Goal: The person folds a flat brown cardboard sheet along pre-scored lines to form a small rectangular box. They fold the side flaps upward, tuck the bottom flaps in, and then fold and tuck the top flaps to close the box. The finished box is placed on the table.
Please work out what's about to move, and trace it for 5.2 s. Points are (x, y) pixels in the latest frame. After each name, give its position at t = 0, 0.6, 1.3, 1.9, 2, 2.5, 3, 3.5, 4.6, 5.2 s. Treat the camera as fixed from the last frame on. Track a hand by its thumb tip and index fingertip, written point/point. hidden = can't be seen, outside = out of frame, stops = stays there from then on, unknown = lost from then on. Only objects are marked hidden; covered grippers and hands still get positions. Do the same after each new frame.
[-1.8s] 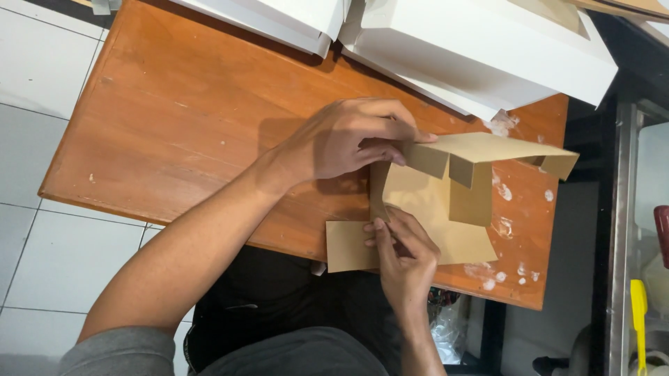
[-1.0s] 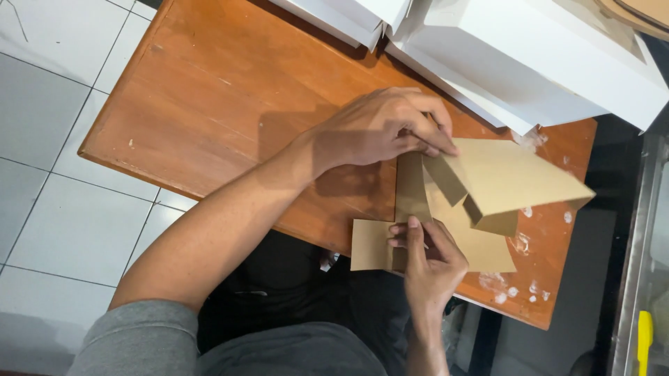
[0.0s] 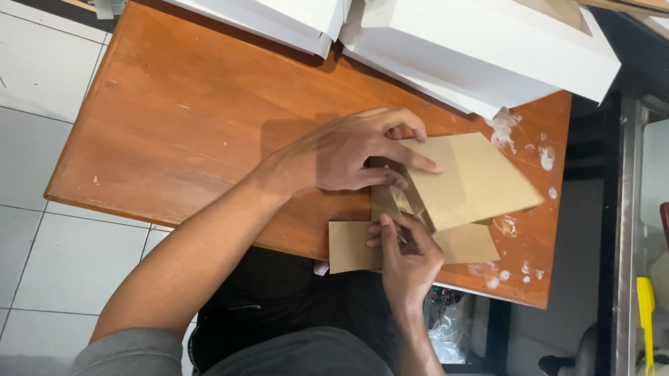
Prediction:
brown cardboard box blank: (444, 195) (443, 197) (460, 191) (480, 202) (477, 200) (480, 202) (462, 203) (470, 203) (457, 202) (464, 194)
left hand: (407, 182)/(438, 169) (419, 203)/(428, 171) (449, 200)/(466, 145) (466, 193)/(463, 156) (466, 191)/(458, 154) (444, 212)/(465, 171) (432, 224)/(457, 181) (433, 224)/(461, 180) (419, 225)/(454, 184) (460, 185)/(462, 138)
right hand: (385, 219)/(384, 219) (376, 220)/(381, 214) (495, 217)/(494, 203) (508, 214)/(513, 191) (506, 214)/(511, 188) (514, 207)/(510, 186) (499, 250)/(525, 226) (491, 266)/(496, 262) (540, 249)/(523, 211) (500, 247)/(507, 231)

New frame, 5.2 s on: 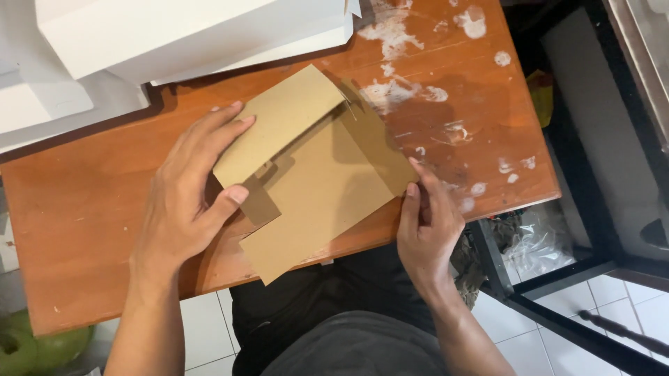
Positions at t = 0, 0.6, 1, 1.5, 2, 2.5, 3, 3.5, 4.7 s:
brown cardboard box blank: (308, 167) (289, 144) (298, 138) (292, 135) (293, 135) (288, 142) (289, 127) (290, 116) (290, 129)
left hand: (244, 186)/(249, 122) (211, 283)/(210, 267) (285, 283)/(263, 247) (276, 261)/(282, 246) (304, 269)/(298, 235) (269, 267)/(263, 248) (254, 225)/(199, 198) (248, 206)/(235, 163) (239, 217)/(212, 144)
right hand: (415, 184)/(415, 161) (349, 244)/(348, 217) (343, 255)/(341, 223) (344, 259)/(336, 230) (345, 266)/(337, 228) (362, 237)/(359, 217) (380, 182)/(406, 148) (363, 161)/(366, 113) (369, 174)/(369, 121)

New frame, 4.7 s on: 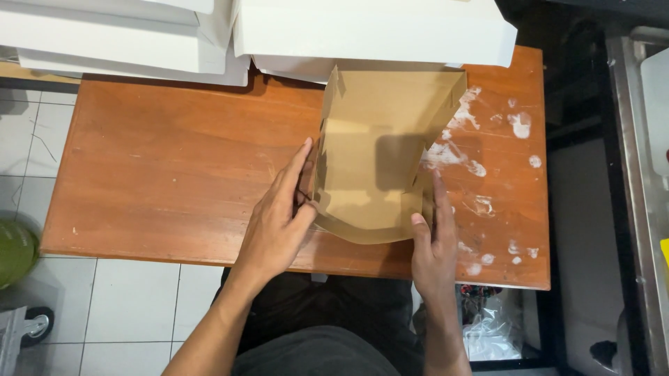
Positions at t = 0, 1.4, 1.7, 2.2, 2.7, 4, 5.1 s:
brown cardboard box blank: (376, 155) (377, 165) (384, 168) (390, 166) (400, 169) (414, 194) (410, 205)
left hand: (309, 210)/(308, 142) (327, 174)/(327, 133) (318, 167)/(340, 158) (348, 207)/(344, 172) (358, 206)/(354, 160) (346, 211)/(354, 155) (350, 207)/(363, 150)
right hand: (422, 214)/(438, 173) (341, 265)/(320, 255) (361, 248)/(353, 248) (366, 249)/(368, 234) (460, 238)/(490, 212) (451, 217)/(452, 195) (443, 214)/(440, 195)

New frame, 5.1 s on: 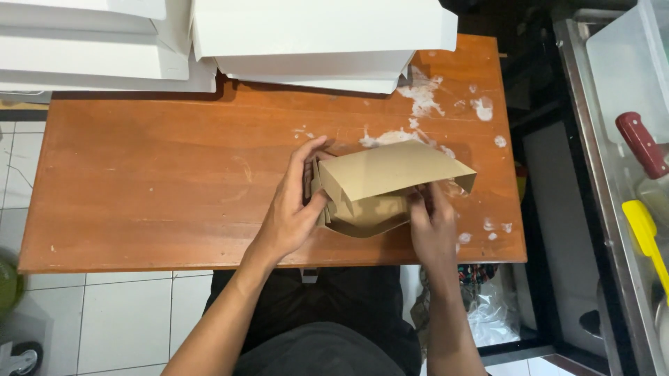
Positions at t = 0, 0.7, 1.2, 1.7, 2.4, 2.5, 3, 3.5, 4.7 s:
brown cardboard box blank: (382, 188) (371, 179) (365, 175) (373, 179) (375, 194) (373, 197) (372, 198) (374, 193) (375, 199)
left hand: (323, 194)/(329, 139) (337, 191)/(326, 143) (317, 175)/(311, 133) (321, 180)/(317, 138) (311, 179)/(314, 143) (313, 180)/(316, 143) (308, 180)/(316, 145) (299, 174)/(313, 144) (306, 174)/(315, 145)
right hand: (415, 195)/(411, 178) (409, 179)/(408, 153) (421, 178)/(403, 168) (424, 216)/(443, 209) (417, 252)/(452, 232) (409, 256)/(410, 243) (411, 242)/(440, 220) (424, 242)/(460, 218) (416, 196)/(426, 167)

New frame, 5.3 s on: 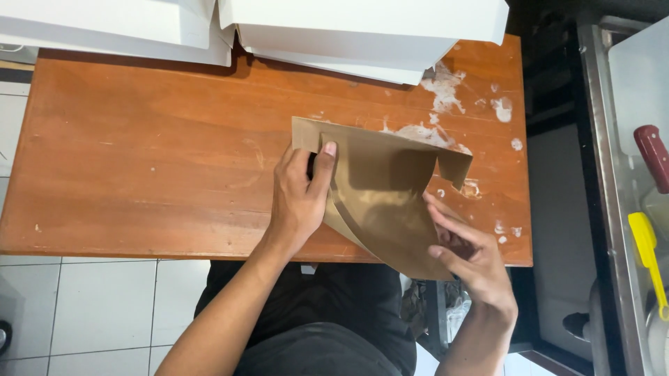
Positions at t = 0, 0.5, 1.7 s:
brown cardboard box blank: (385, 196) (386, 193) (406, 193)
left hand: (332, 147)/(328, 158) (332, 145)/(337, 138) (354, 185)/(366, 141)
right hand: (427, 253)/(432, 212) (411, 219)/(420, 197) (438, 156)/(434, 161)

